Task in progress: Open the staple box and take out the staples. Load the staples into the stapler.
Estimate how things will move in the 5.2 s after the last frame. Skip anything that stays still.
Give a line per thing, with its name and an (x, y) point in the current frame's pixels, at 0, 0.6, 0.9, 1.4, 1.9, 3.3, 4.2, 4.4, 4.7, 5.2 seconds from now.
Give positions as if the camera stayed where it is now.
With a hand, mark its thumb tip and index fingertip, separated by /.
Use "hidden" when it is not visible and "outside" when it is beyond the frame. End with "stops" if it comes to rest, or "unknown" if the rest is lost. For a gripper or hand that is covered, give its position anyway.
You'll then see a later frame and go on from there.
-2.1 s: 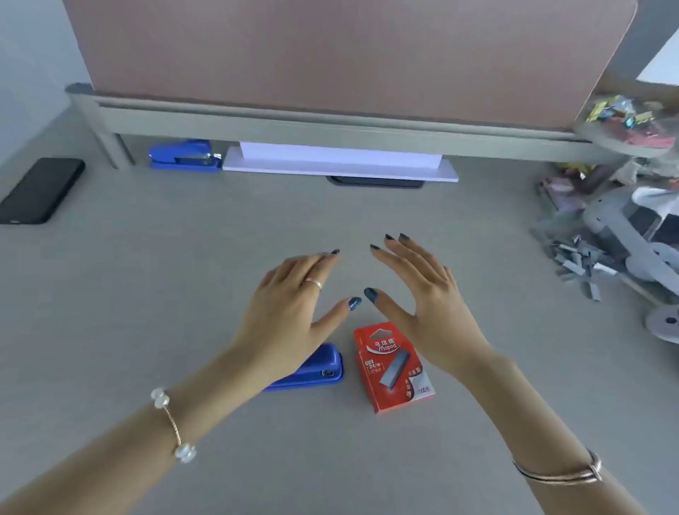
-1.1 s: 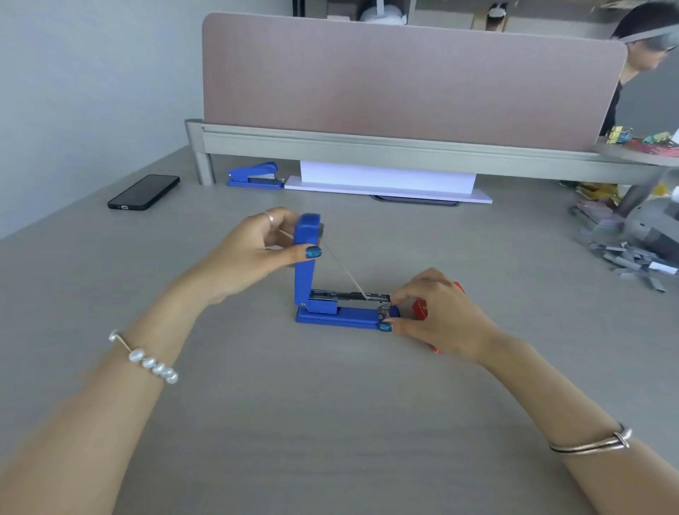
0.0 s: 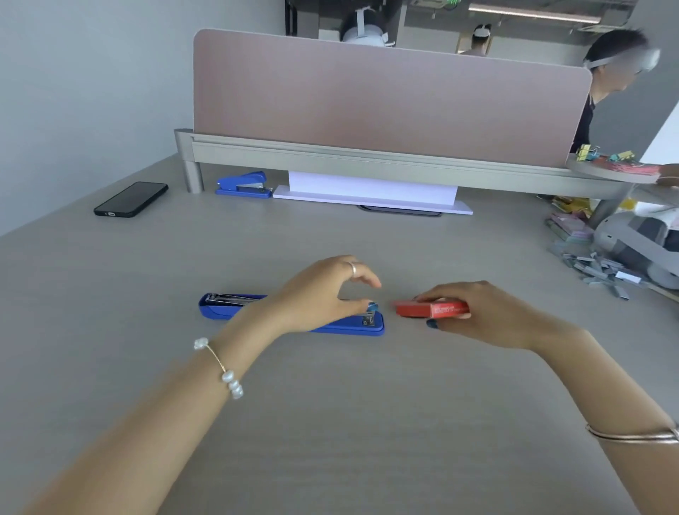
red staple box: (433, 309) (407, 308) (400, 310) (404, 302) (423, 294) (407, 307) (403, 309) (422, 292) (423, 309) (422, 308)
silver strip of staples: hidden hidden hidden hidden hidden (397, 291) (400, 292) (372, 266) (351, 270) (376, 284)
left hand: (370, 303)/(381, 287) (389, 303)/(395, 302) (376, 291)/(395, 278) (380, 312)/(393, 307) (388, 296)/(399, 294) (406, 305)/(403, 289) (396, 310)/(406, 288) (373, 275)/(377, 266) (350, 267)/(354, 266) (371, 281)/(372, 281)
right hand: (428, 325)/(412, 300) (399, 320)/(389, 300) (396, 323)/(389, 295) (398, 317)/(391, 293) (412, 310)/(406, 288) (397, 323)/(394, 305) (395, 324)/(395, 309) (420, 307)/(413, 283) (412, 351)/(412, 312) (386, 295)/(381, 282)

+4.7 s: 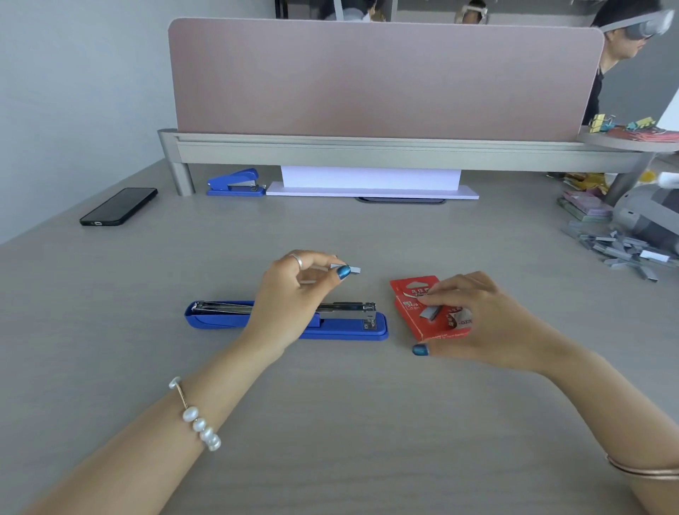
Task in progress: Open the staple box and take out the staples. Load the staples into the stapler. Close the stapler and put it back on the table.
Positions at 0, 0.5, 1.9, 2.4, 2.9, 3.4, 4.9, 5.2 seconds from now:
blue stapler: (335, 323) (335, 323) (321, 325) (320, 324) (332, 322) (330, 325) (329, 214) (338, 188)
red staple box: (429, 308) (426, 310) (426, 310) (426, 310) (426, 310) (426, 310) (405, 214) (401, 187)
silver strip of staples: (346, 269) (375, 282) (350, 306) (353, 309) hidden hidden hidden hidden
left hand: (345, 266)/(350, 265) (369, 280)/(370, 280) (255, 343)/(270, 294) (300, 292)/(301, 217) (356, 313)/(365, 287) (356, 312)/(366, 286) (336, 237)/(346, 212) (340, 209)/(345, 191)
right hand: (419, 354)/(417, 310) (386, 295)/(380, 281) (382, 314)/(367, 312) (391, 315)/(371, 288) (416, 307)/(375, 291) (418, 305)/(392, 281) (405, 251)/(404, 218) (398, 215)/(400, 194)

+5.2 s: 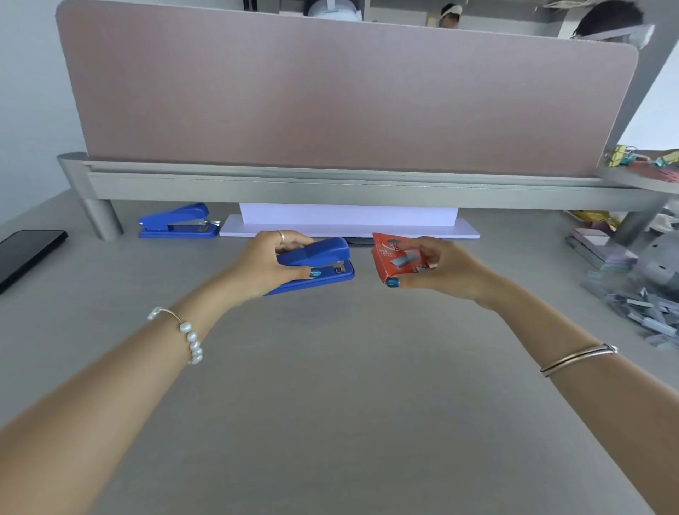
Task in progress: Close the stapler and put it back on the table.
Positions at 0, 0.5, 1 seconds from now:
blue stapler: (311, 264) (316, 252) (317, 251)
red staple box: (401, 258) (390, 252) (388, 251)
left hand: (315, 273)/(321, 248) (319, 259)/(323, 242) (319, 264)/(313, 236)
right hand: (392, 282)/(393, 249) (374, 268)/(387, 242) (375, 268)/(398, 227)

